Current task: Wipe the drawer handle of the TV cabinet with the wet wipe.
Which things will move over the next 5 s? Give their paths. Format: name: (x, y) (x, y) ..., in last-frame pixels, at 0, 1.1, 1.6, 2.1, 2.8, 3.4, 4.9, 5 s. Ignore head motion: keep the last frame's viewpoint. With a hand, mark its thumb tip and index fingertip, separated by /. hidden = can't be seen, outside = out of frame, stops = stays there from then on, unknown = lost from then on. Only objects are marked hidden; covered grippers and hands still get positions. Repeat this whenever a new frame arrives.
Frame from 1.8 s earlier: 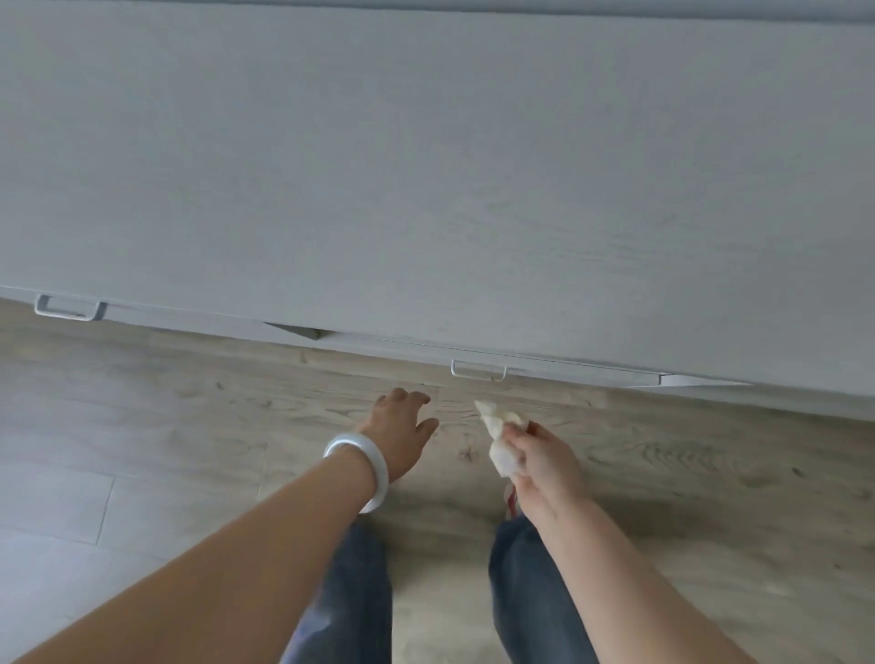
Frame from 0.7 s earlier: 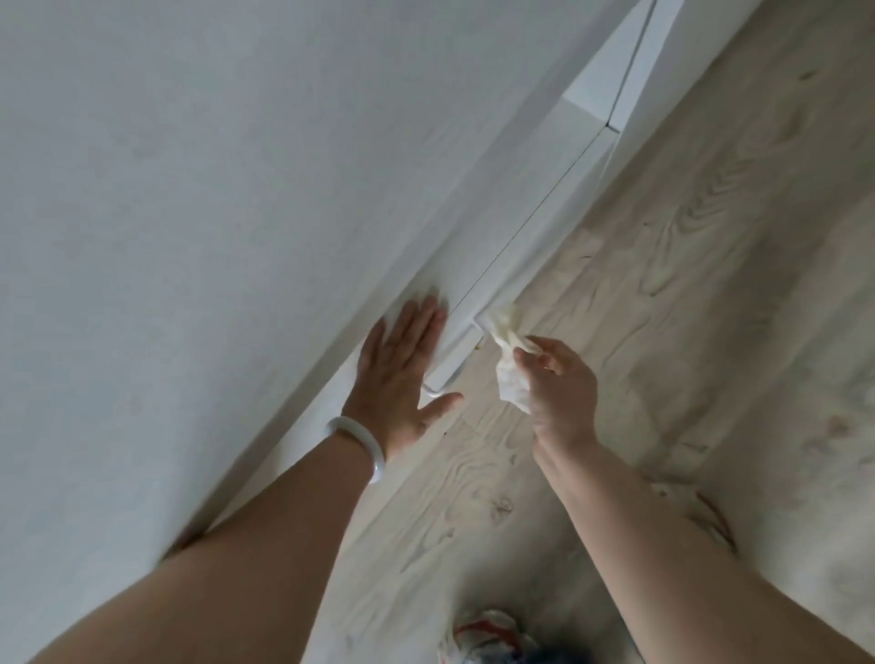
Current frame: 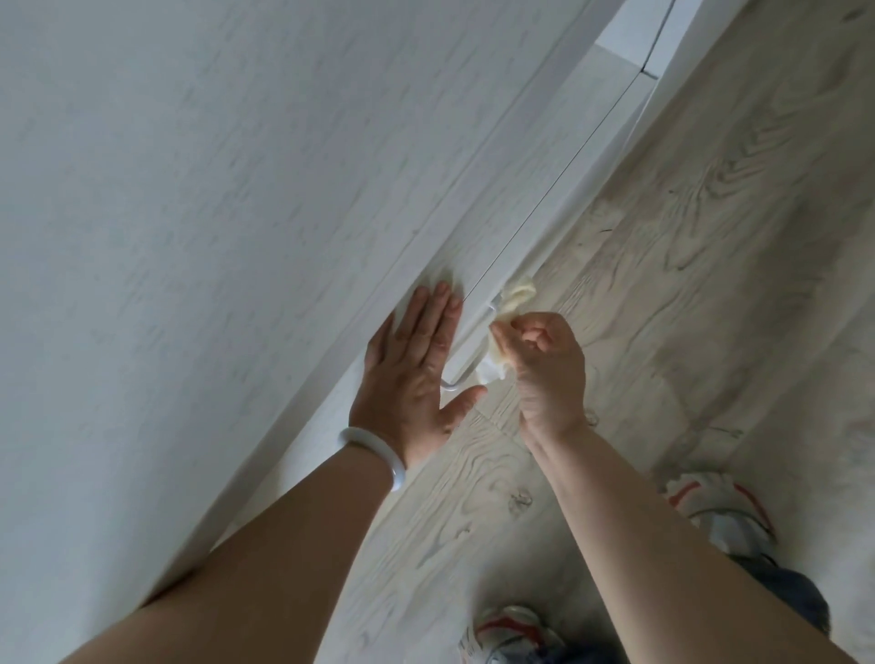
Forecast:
crumpled white wet wipe: (500, 329) (509, 345) (504, 349) (497, 352) (500, 346) (474, 373) (460, 365) (445, 373)
left hand: (481, 379)/(447, 297) (491, 393)/(446, 294) (484, 402)/(447, 295) (452, 420)/(404, 315) (446, 414)/(404, 316) (446, 412)/(401, 313) (438, 413)/(393, 315) (438, 413)/(394, 316)
right hand: (494, 323)/(508, 328) (491, 317)/(495, 323) (499, 303)/(503, 328) (495, 322)/(497, 332) (490, 304)/(493, 320) (461, 338)/(474, 357) (462, 366)/(462, 353) (442, 374)/(445, 367)

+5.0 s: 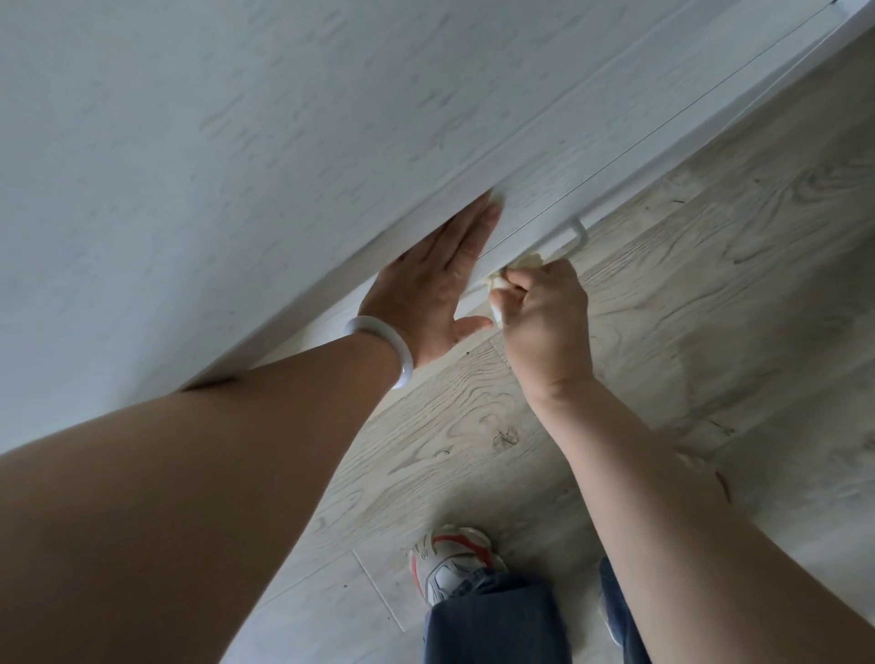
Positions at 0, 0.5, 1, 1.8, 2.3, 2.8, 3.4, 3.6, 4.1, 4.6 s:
crumpled white wet wipe: (506, 278) (510, 289) (522, 289) (641, 224) (561, 259) (520, 280) (527, 276) (521, 279) (537, 267) (559, 267)
right hand: (505, 277)/(506, 273) (521, 299)/(519, 284) (528, 288)/(535, 285) (654, 205)/(651, 209) (560, 229)/(576, 255) (540, 257)/(536, 274) (537, 251)/(545, 267) (537, 258)/(540, 269) (542, 247)/(548, 256) (569, 249)/(576, 260)

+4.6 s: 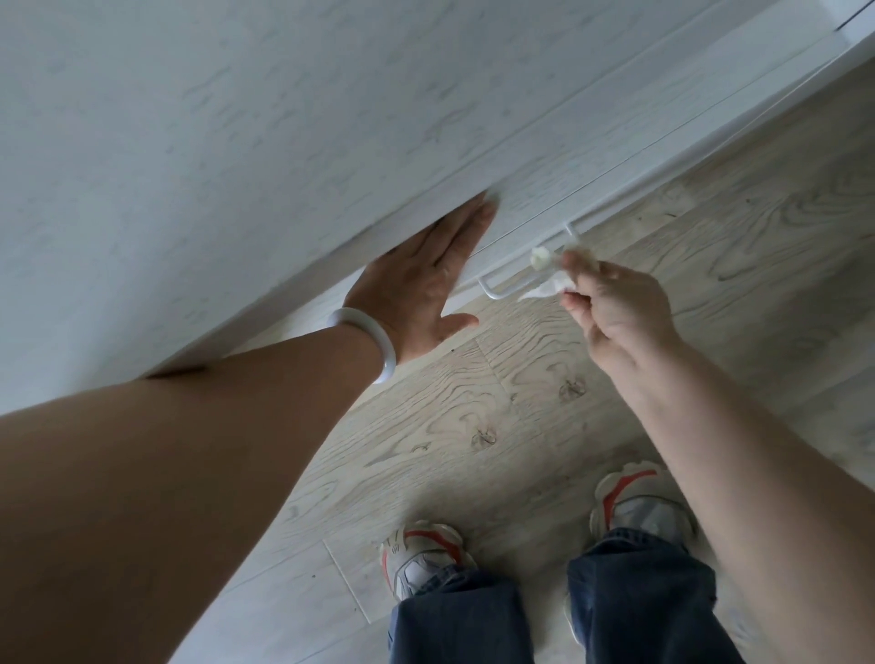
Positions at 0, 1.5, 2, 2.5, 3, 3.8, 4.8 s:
crumpled white wet wipe: (550, 272) (510, 281) (527, 272) (500, 296) (480, 296) (542, 278) (567, 257)
right hand: (561, 256)/(566, 267) (522, 280)/(519, 277) (555, 249)/(556, 251) (521, 261)/(521, 261) (499, 298)/(504, 293) (552, 268)/(546, 264) (574, 264)/(568, 243)

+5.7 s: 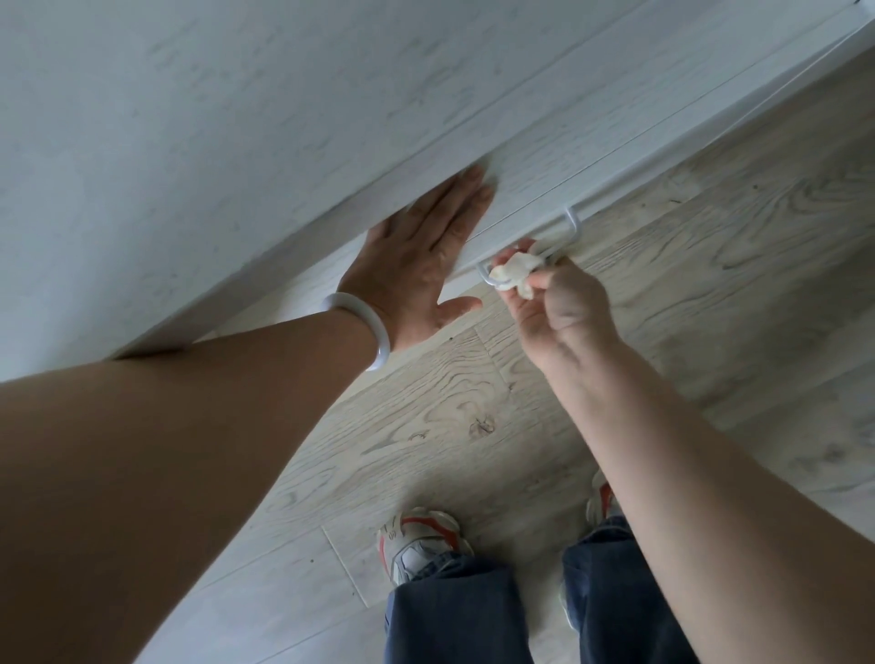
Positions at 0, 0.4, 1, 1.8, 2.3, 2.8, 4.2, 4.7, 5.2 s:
crumpled white wet wipe: (518, 271) (514, 275) (585, 226) (528, 256) (520, 256) (537, 241) (543, 243) (545, 278) (554, 413)
left hand: (479, 297)/(481, 179) (481, 295)/(478, 178) (476, 292)/(475, 178) (476, 297)/(479, 183) (476, 298)/(479, 182) (478, 296)/(479, 182) (474, 299)/(480, 183) (465, 306)/(482, 186) (474, 410)/(440, 333)
right hand: (515, 287)/(519, 249) (510, 282)/(522, 244) (584, 249)/(592, 214) (550, 256)/(552, 247) (529, 256)/(537, 250) (535, 244)/(537, 237) (541, 229)/(547, 227) (547, 267)/(555, 264) (578, 387)/(571, 356)

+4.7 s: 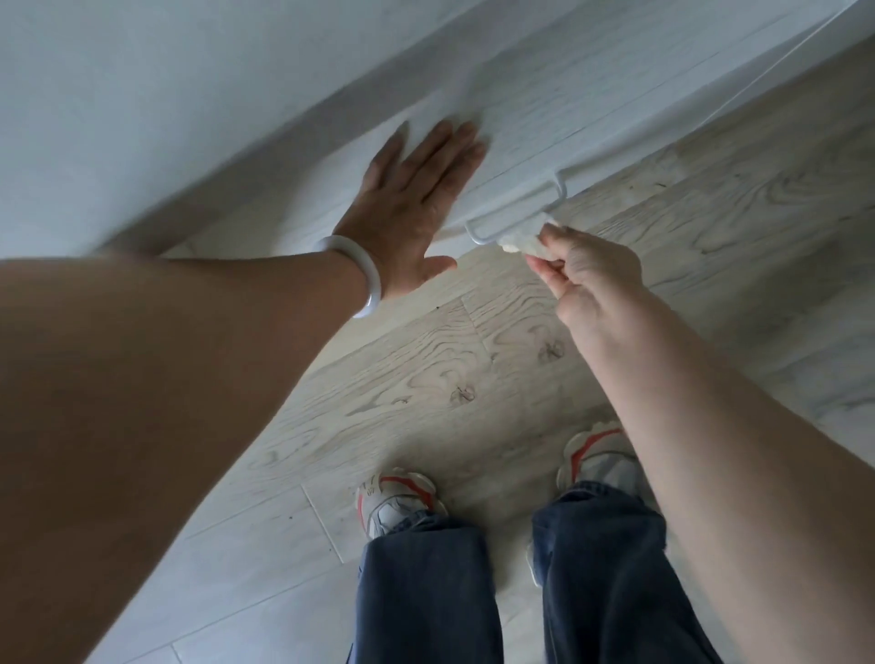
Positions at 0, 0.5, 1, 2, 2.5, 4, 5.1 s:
crumpled white wet wipe: (529, 240) (526, 346) (158, 572) outside outside outside outside
left hand: (452, 265)/(474, 144) (453, 350)/(425, 280) (156, 591)/(138, 491) outside outside outside outside
right hand: (532, 228)/(539, 227) (549, 324)/(544, 293) (135, 596)/(105, 503) outside outside outside outside

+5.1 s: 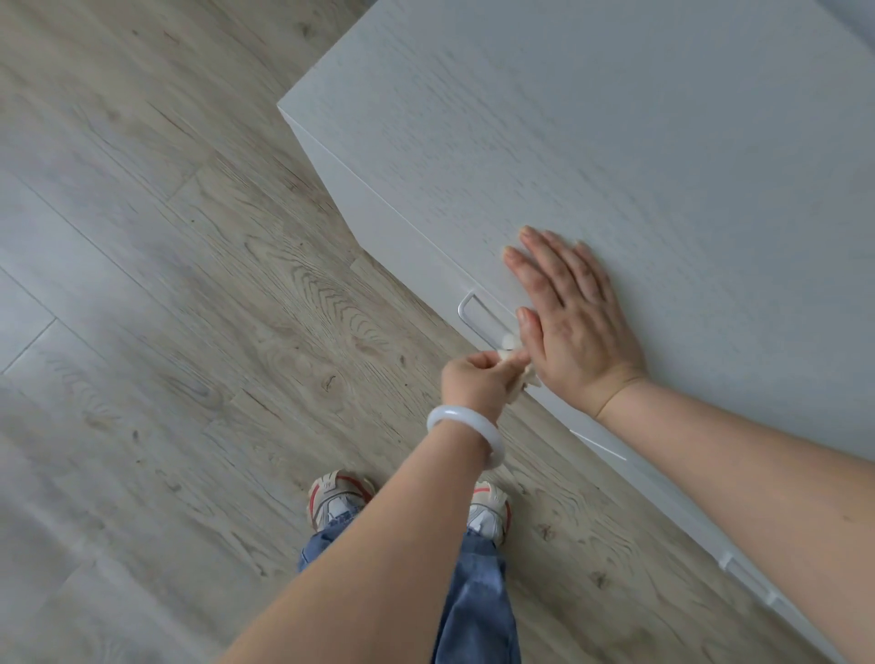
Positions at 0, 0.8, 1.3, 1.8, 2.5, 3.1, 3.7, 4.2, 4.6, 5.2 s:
crumpled white wet wipe: (513, 363) (488, 332) (530, 365) (526, 356) (513, 351) (466, 312) (451, 296) (463, 307) (470, 315) (471, 323)
left hand: (527, 356)/(520, 367) (496, 335)/(486, 337) (555, 375)/(531, 363) (549, 359)/(511, 352) (534, 378)/(509, 349) (463, 312)/(459, 303) (458, 310)/(450, 301) (460, 329)/(467, 319) (479, 305)/(476, 304) (474, 326)/(465, 325)
right hand: (525, 304)/(518, 247) (549, 306)/(529, 256) (583, 316)/(566, 261) stops

